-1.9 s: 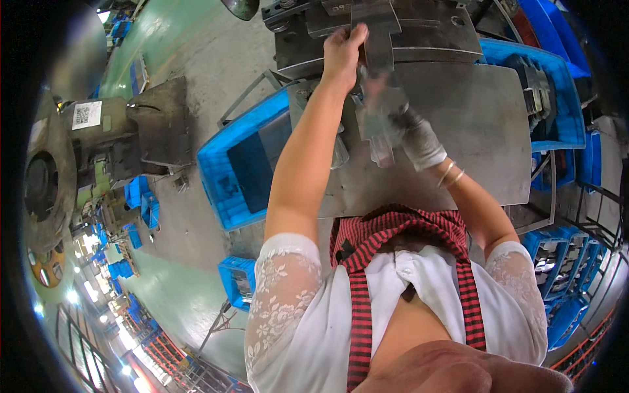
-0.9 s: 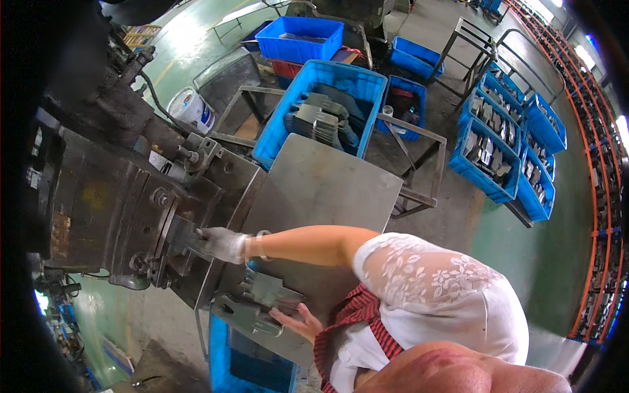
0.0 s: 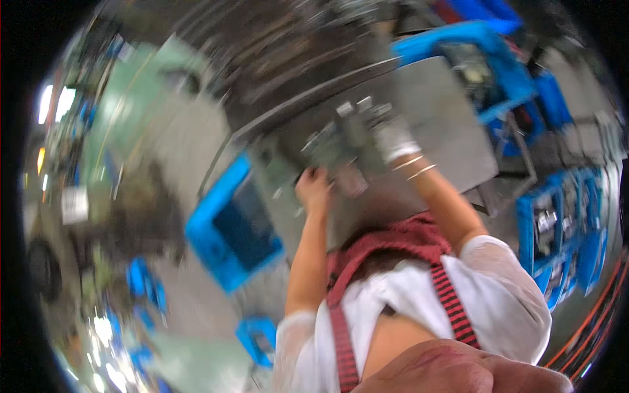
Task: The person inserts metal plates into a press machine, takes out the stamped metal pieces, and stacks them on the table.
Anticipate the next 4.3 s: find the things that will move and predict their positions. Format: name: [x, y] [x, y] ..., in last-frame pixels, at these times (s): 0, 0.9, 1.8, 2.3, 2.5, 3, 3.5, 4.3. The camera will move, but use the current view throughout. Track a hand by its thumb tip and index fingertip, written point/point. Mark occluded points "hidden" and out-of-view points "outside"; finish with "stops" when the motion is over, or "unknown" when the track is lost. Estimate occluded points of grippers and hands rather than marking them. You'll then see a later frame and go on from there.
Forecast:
stack of stamped metal plates: [334, 155] [334, 157] [345, 166] [339, 174] [337, 175] [340, 170] [349, 173] [363, 165]
left hand: [320, 170]/[321, 171] [320, 168]/[321, 167] [330, 165]/[333, 166] [328, 174]/[327, 177] [324, 178]/[323, 182] [340, 183]/[338, 183] [351, 186]/[348, 181] [354, 152]/[345, 154]
right hand: [365, 128]/[365, 124] [342, 136]/[334, 132] [345, 141]/[344, 135] [339, 148]/[334, 140] [339, 143]/[334, 130] [340, 150]/[332, 140] [341, 139]/[336, 134] [374, 139]/[371, 144]

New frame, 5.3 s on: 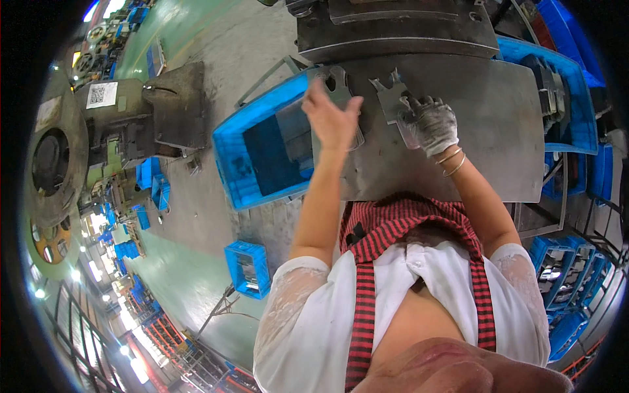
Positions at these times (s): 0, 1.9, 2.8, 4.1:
stack of stamped metal plates: [397, 104] [393, 107] [398, 124] [395, 134]
forked metal plate: [336, 90] [403, 17] [392, 17] [397, 137]
forked metal plate: hidden [330, 94] [314, 100] hidden
left hand: [356, 100]/[320, 83] [397, 74]/[388, 59] [307, 107]/[305, 114] [389, 121]/[375, 121]
right hand: [411, 113]/[412, 99] [402, 39]/[399, 27] [398, 16]/[393, 11] [390, 15]/[389, 13]

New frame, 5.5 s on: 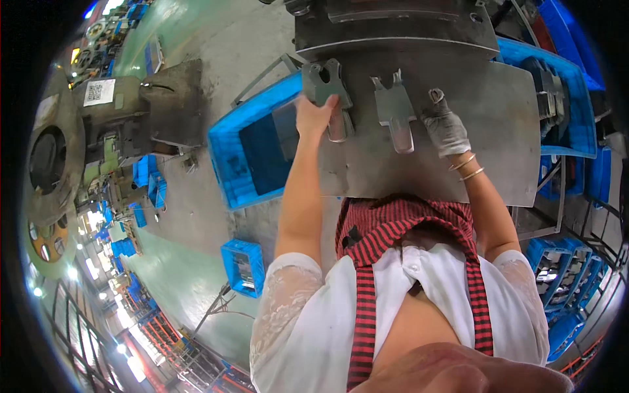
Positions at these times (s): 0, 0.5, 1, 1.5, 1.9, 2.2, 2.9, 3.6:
forked metal plate: [326, 88] [376, 34] [387, 8] [391, 4] [383, 105] [383, 105] [383, 105] hidden
forked metal plate: hidden [328, 100] [321, 98] [361, 42] [385, 11] [387, 6] [382, 9] [380, 106]
forked metal plate: hidden hidden hidden hidden hidden hidden [320, 100] [377, 7]
left hand: [338, 95]/[308, 88] [324, 75]/[310, 77] [308, 111]/[307, 121] [343, 52]/[347, 59] [377, 14]/[376, 23] [371, 3]/[371, 13] [312, 112]/[307, 118] outside/[370, 5]
right hand: [419, 118]/[421, 98] [379, 55]/[373, 44] [392, 16]/[386, 10] [399, 24]/[395, 20] [409, 95]/[414, 94] [383, 18]/[378, 13] [385, 17]/[379, 12] [408, 44]/[410, 42]

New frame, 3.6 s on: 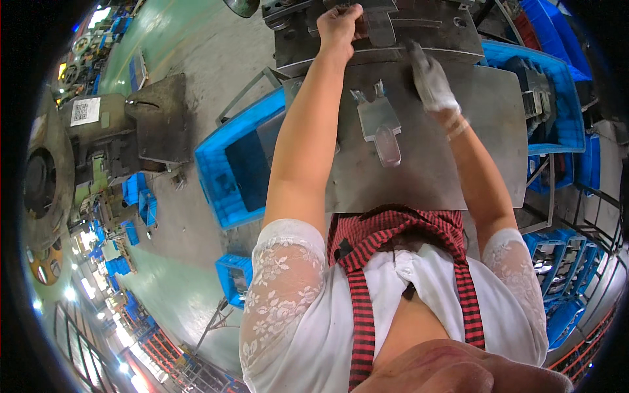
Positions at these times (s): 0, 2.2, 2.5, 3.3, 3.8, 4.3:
forked metal plate: [376, 12] [384, 111] hidden hidden hidden hidden
forked metal plate: hidden [389, 26] [383, 110] [379, 116] [379, 116] hidden
forked metal plate: hidden [309, 82] [370, 27] [384, 13] [377, 21] [385, 112]
forked metal plate: hidden hidden hidden [322, 108] [297, 97] [383, 5]
left hand: [368, 4]/[369, 10] [300, 99]/[301, 102] [355, 31]/[356, 37] [324, 80]/[299, 80] [290, 102]/[294, 107] outside/[361, 4]
right hand: [409, 53]/[411, 50] [390, 47]/[389, 40] [394, 131]/[393, 128] [384, 30]/[385, 29] [396, 41]/[387, 28] [395, 35]/[391, 25]

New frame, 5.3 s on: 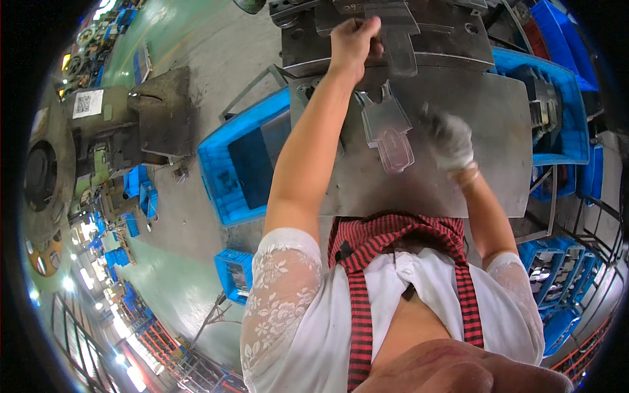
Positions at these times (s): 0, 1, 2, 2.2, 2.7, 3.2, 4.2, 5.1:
forked metal plate: [394, 22] [398, 61] [387, 110] [384, 121] [384, 121] hidden hidden hidden
forked metal plate: hidden [327, 108] [359, 65] [391, 11] [389, 9] [390, 117] [383, 121] hidden
forked metal plate: hidden hidden hidden [322, 109] [302, 110] [395, 34] [395, 38] [386, 116]
forked metal plate: hidden hidden hidden hidden hidden hidden [309, 110] [386, 8]
left hand: [380, 18]/[378, 27] [321, 121]/[306, 127] [336, 76]/[336, 82] [319, 117]/[296, 115] [290, 117]/[297, 126] [380, 37]/[381, 46] [299, 121]/[299, 130] [325, 114]/[301, 107]
right hand: [427, 112]/[427, 101] [408, 90]/[404, 76] [365, 102]/[363, 85] [394, 40]/[390, 31] [391, 22]/[386, 16] [408, 108]/[402, 105] [402, 71]/[393, 63] [390, 26]/[380, 25]

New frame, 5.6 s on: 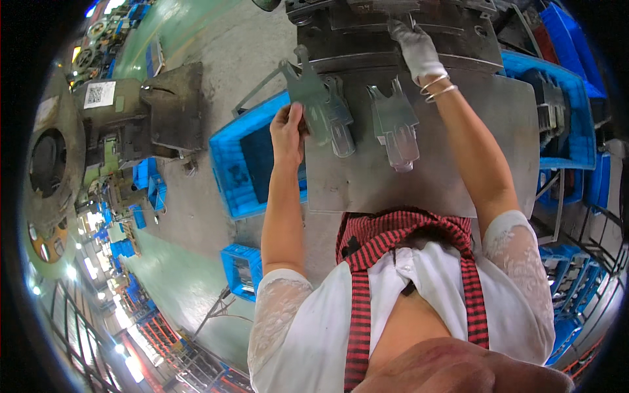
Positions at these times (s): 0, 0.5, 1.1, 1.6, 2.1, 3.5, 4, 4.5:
forked metal plate: [400, 14] [390, 118] [390, 118] hidden hidden hidden hidden hidden
forked metal plate: [310, 91] [402, 14] [400, 15] [386, 121] [393, 118] hidden hidden hidden
forked metal plate: hidden hidden [329, 111] [359, 52] [403, 18] [391, 116] [391, 116] hidden
forked metal plate: hidden hidden hidden hidden hidden [394, 11] [397, 19] [395, 116]
forked metal plate: hidden hidden hidden hidden hidden hidden [317, 102] [405, 12]
left hand: [302, 106]/[305, 108] [388, 18]/[384, 21] [327, 122]/[308, 119] [357, 61]/[353, 58] [360, 31]/[349, 38] [367, 26]/[352, 29] [308, 102]/[309, 111] [386, 5]/[384, 13]
right hand: [403, 26]/[394, 23] [421, 132]/[428, 131] [400, 34]/[394, 27] [412, 131]/[413, 128] [400, 33]/[394, 25] [390, 28]/[390, 21] [405, 58]/[400, 53] [404, 36]/[405, 36]

